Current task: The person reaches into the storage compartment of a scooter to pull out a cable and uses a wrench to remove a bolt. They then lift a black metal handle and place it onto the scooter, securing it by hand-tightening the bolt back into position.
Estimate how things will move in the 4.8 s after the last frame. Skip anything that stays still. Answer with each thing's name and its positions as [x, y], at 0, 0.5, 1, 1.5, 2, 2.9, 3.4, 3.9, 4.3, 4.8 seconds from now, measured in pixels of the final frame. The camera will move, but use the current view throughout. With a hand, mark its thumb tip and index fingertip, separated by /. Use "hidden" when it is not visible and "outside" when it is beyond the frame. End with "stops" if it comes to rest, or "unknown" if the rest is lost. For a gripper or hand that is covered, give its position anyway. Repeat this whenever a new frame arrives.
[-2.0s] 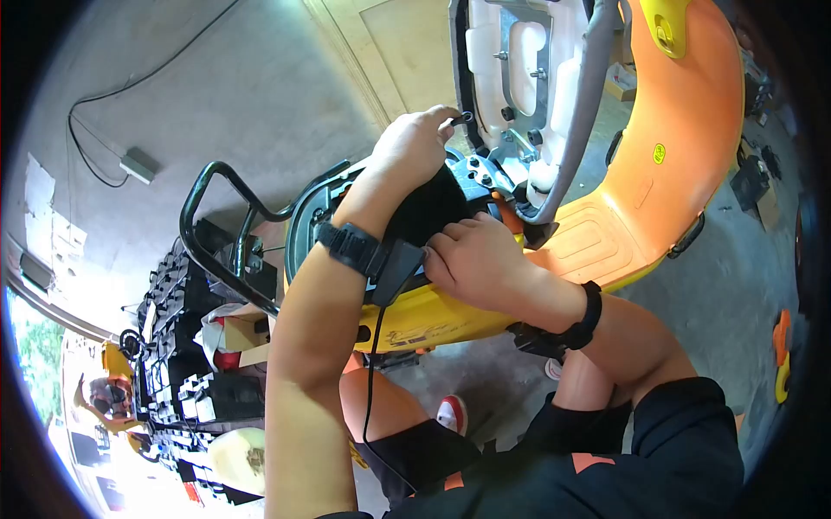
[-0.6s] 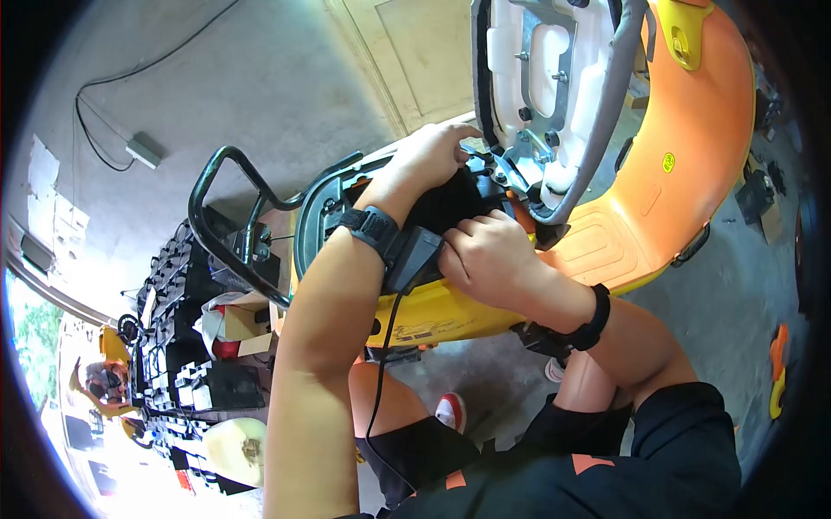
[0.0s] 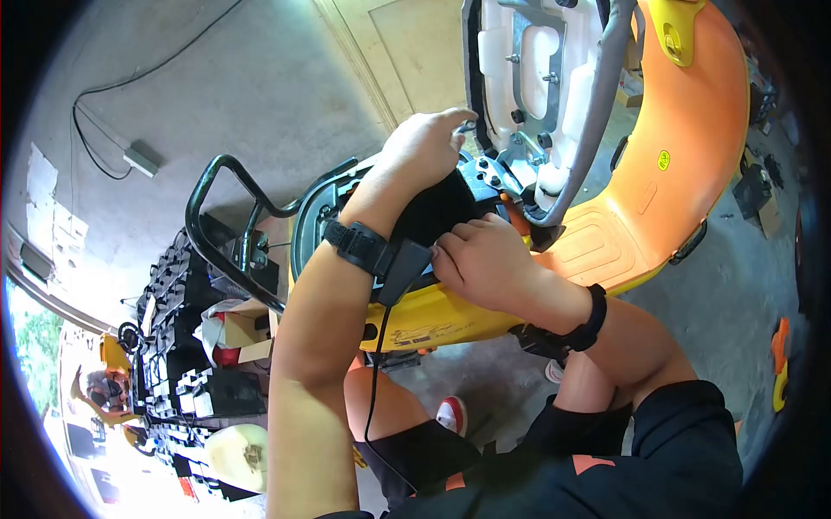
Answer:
small metal wrench: [462, 128] [474, 157] [472, 159] [470, 164] [474, 165] [479, 162] [465, 162] [472, 156] stops
left hand: [461, 137]/[468, 124] [465, 164]/[478, 157] [465, 165]/[478, 159] [464, 172]/[481, 162] [469, 171]/[483, 163] [466, 170]/[483, 163] [458, 167]/[470, 158] [470, 164]/[476, 153] stops

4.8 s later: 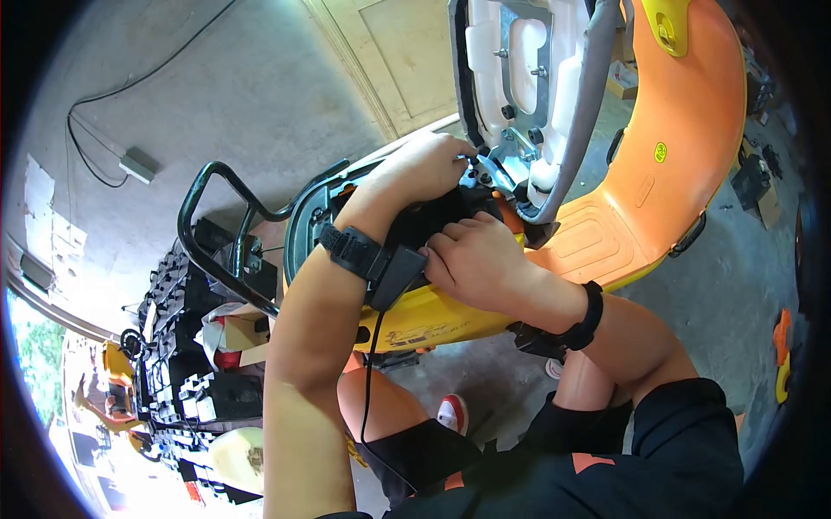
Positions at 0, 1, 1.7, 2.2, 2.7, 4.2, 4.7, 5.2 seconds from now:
small metal wrench: [465, 157] [469, 157] [467, 161] [455, 155] [451, 109] [460, 162] [455, 161] [452, 156]
left hand: [461, 163]/[470, 156] [459, 162]/[470, 155] [448, 167]/[477, 153] [442, 151]/[440, 152] [444, 116]/[438, 110] [463, 168]/[479, 159] [452, 173]/[467, 163] [437, 158]/[440, 153]

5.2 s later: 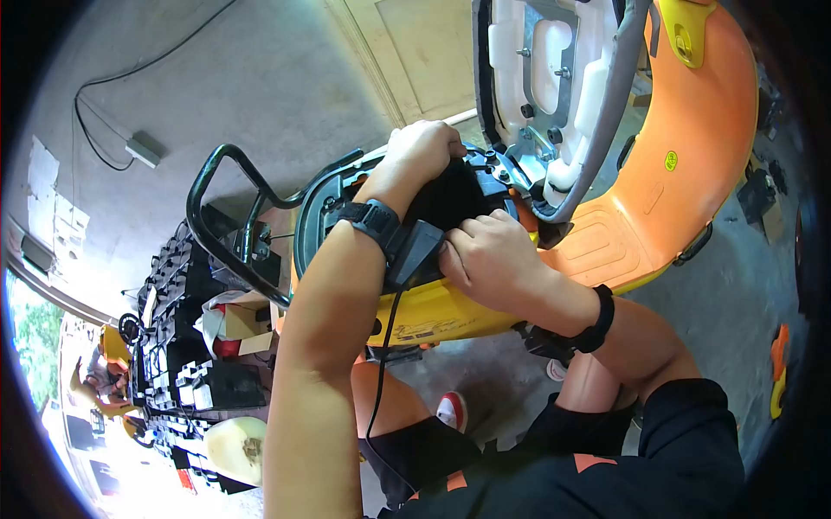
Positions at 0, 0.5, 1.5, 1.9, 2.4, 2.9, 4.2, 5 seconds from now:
small metal wrench: [469, 152] [466, 112] [471, 154] [471, 151] [465, 149] [463, 143] [482, 148] [470, 152]
left hand: [454, 152]/[457, 148] [458, 115]/[461, 97] [454, 162]/[485, 151] [455, 156]/[475, 144] [446, 140]/[445, 143] [447, 138]/[445, 137] [466, 154]/[461, 156] [472, 158]/[479, 156]

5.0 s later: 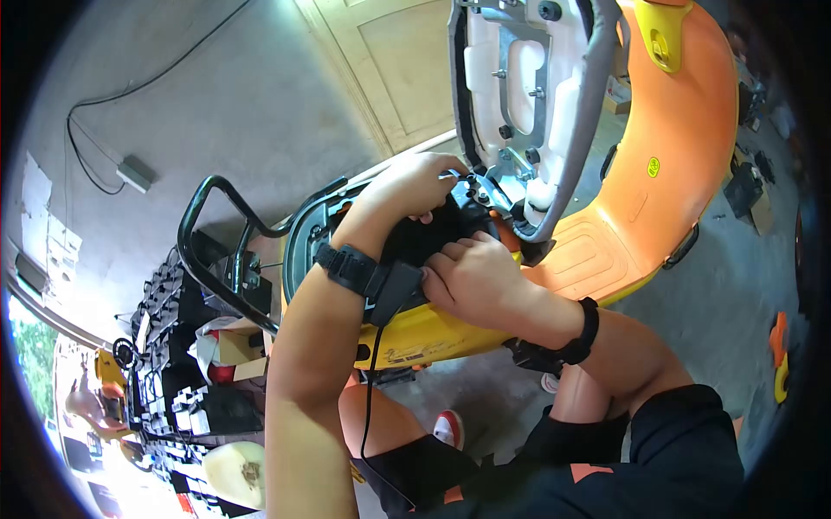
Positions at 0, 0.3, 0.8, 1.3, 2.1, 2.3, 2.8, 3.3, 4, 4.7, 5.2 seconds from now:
left hand: [452, 182]/[460, 179] [452, 187]/[464, 182] [440, 185]/[443, 180] [428, 147]/[421, 147] [450, 181]/[438, 188] [449, 178]/[438, 181] [446, 178]/[431, 193] [448, 187]/[433, 203] [446, 189]/[440, 191] [449, 184]/[439, 184] [460, 162]/[443, 186]

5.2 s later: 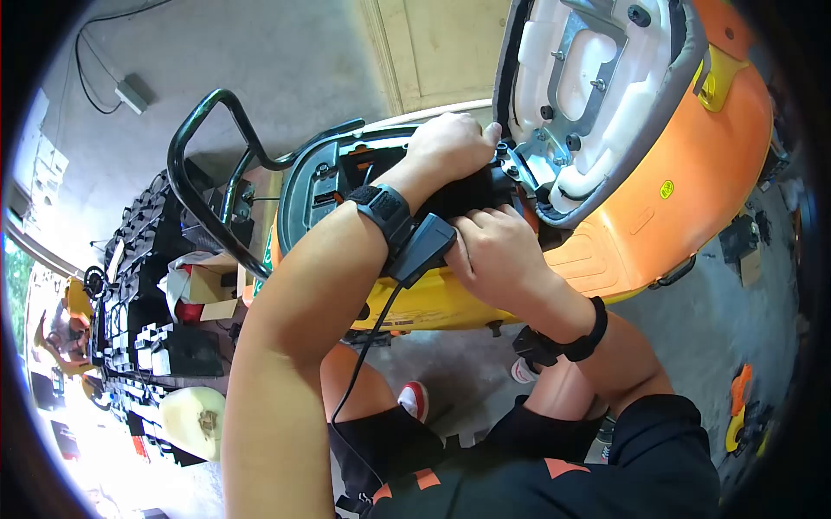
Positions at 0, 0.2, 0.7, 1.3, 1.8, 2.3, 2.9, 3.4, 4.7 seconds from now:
small metal wrench: [492, 145] [494, 145] [497, 145] [484, 120] [495, 100] [491, 142] [492, 146] [497, 148] [489, 137]
left hand: [497, 129]/[470, 150] [498, 131]/[472, 148] [490, 144]/[480, 145] [487, 119]/[484, 114] [502, 109]/[505, 109] [493, 154]/[497, 148] [492, 152]/[504, 144] [483, 159]/[507, 146] [476, 164]/[495, 151]

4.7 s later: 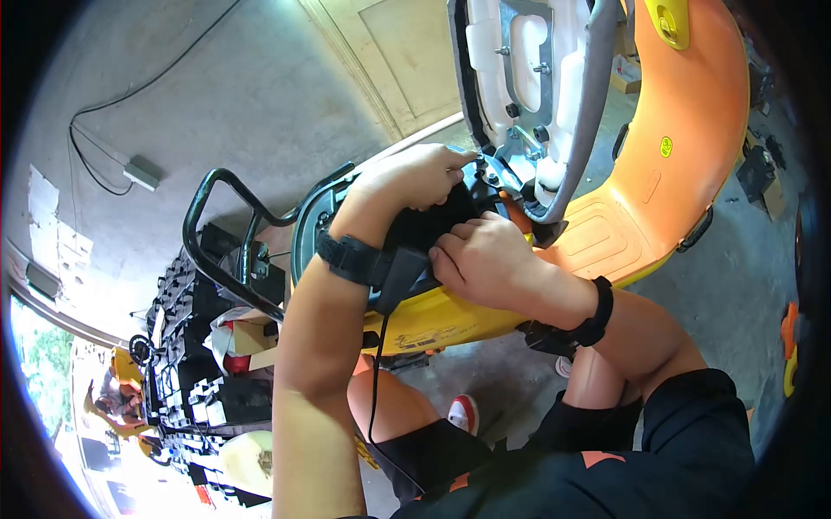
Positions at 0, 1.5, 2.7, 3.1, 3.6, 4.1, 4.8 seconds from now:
left hand: [454, 182]/[472, 163] [460, 159]/[449, 161] [425, 170]/[440, 151] [427, 168]/[427, 157] [437, 165]/[433, 154] [453, 167]/[450, 163] [442, 163]/[444, 158]

